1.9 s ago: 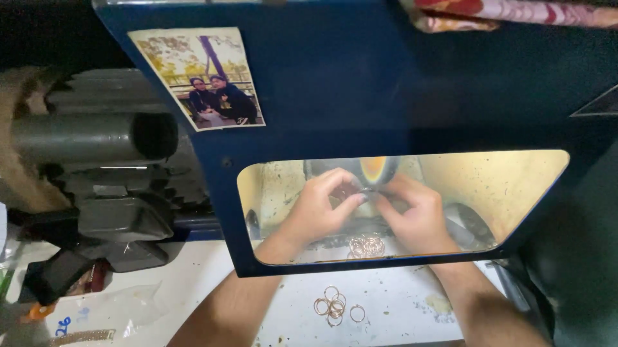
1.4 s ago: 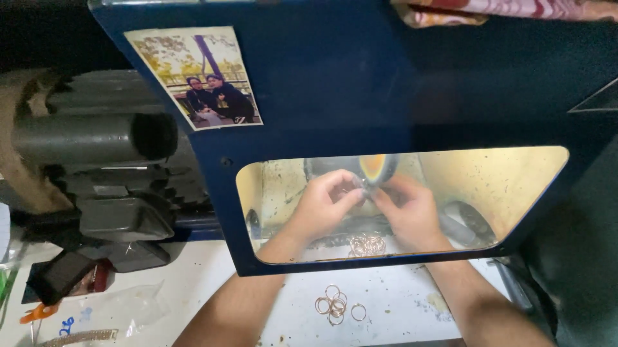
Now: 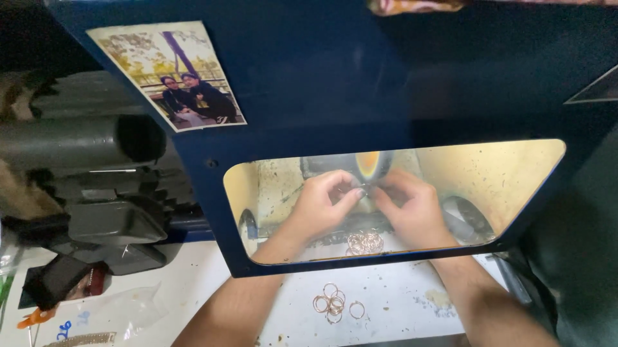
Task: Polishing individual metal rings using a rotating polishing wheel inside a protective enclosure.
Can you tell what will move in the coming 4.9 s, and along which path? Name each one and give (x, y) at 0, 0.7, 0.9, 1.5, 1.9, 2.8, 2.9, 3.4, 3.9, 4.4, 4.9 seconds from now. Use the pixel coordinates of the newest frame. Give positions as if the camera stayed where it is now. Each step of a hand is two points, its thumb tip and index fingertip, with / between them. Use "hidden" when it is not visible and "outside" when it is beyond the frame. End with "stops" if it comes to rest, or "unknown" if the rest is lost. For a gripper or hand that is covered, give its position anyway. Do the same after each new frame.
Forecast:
left hand: (363, 192)/(359, 186) (362, 187)/(364, 188) (361, 181)/(365, 182) (359, 181)/(364, 184) (360, 186)/(364, 190) (361, 187)/(361, 185) (360, 185)/(362, 185) (356, 184)/(360, 185) (353, 180)/(357, 182) (354, 186)/(360, 183) (365, 190)/(365, 185)

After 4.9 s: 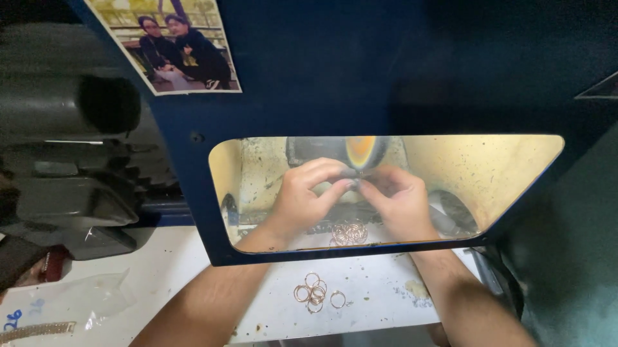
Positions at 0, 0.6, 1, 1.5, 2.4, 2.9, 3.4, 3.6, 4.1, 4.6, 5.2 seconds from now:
right hand: (349, 184)/(360, 174) (356, 183)/(365, 177) (346, 187)/(356, 187) (352, 197)/(357, 193) (355, 180)/(358, 172) (357, 189)/(360, 180) (356, 186)/(366, 187) (357, 184)/(367, 183) (357, 183)/(365, 183) (357, 192)/(363, 187) (357, 180)/(364, 177)

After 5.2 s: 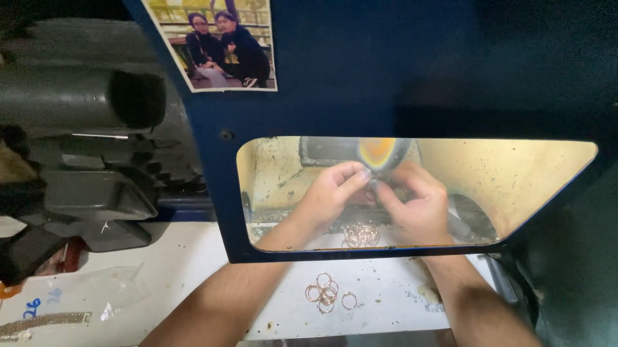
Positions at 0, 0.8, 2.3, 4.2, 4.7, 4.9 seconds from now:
rose-gold metal ring: (349, 301) (349, 301) (349, 301) (356, 297) (359, 287) (353, 246)
left hand: (369, 174)/(377, 178) (375, 175)/(381, 178) (363, 171)/(365, 170) unknown
right hand: (371, 180)/(378, 178) (376, 183)/(381, 181) (369, 174)/(365, 166) (358, 294)/(372, 283) (366, 281)/(373, 280) (375, 249)/(380, 236)

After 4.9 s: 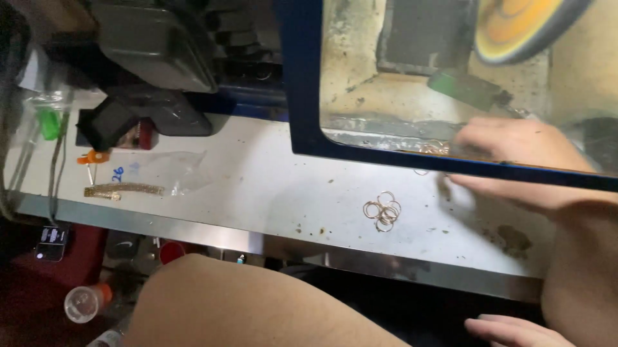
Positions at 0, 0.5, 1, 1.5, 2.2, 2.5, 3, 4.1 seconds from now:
rose-gold metal ring: (423, 169) (469, 104) (475, 82) (435, 51) (428, 83) (435, 71) (434, 42) (461, 72)
green polishing compound bar: (465, 90) (465, 90) (465, 90) (465, 90) (507, 87) (485, 99) (475, 94) (447, 54)
right hand: (450, 176)/(460, 163) (465, 113)/(477, 97) (459, 99)/(484, 81) (458, 111)/(460, 75) (487, 81)/(497, 66) (461, 107)/(484, 77) (447, 102)/(463, 83) (457, 97)/(465, 78)

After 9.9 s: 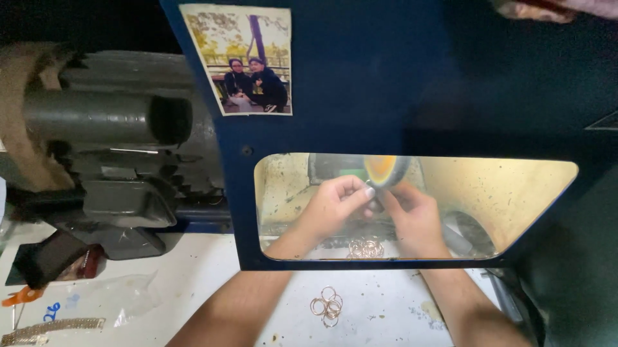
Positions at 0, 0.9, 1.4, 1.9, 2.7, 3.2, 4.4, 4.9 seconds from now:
rose-gold metal ring: (374, 189) (369, 196) (344, 171) (346, 188) (353, 182) (338, 166) (375, 193) (374, 188)
green polishing compound bar: (354, 173) (354, 173) (354, 173) (357, 178) (364, 207) (375, 205) hidden hidden
left hand: (371, 190)/(371, 197) (367, 204)/(365, 193) (344, 173)/(340, 169) (345, 189)/(340, 187) (352, 186)/(347, 185) (345, 172)/(332, 163) (374, 192)/(374, 192) (373, 184)/(375, 184)
right hand: (377, 193)/(374, 189) (370, 197)/(365, 198) (368, 204)/(371, 186) (368, 207)/(368, 191) (361, 216)/(364, 192) (375, 205)/(380, 181) (378, 195)/(370, 194) (381, 188)/(373, 189)

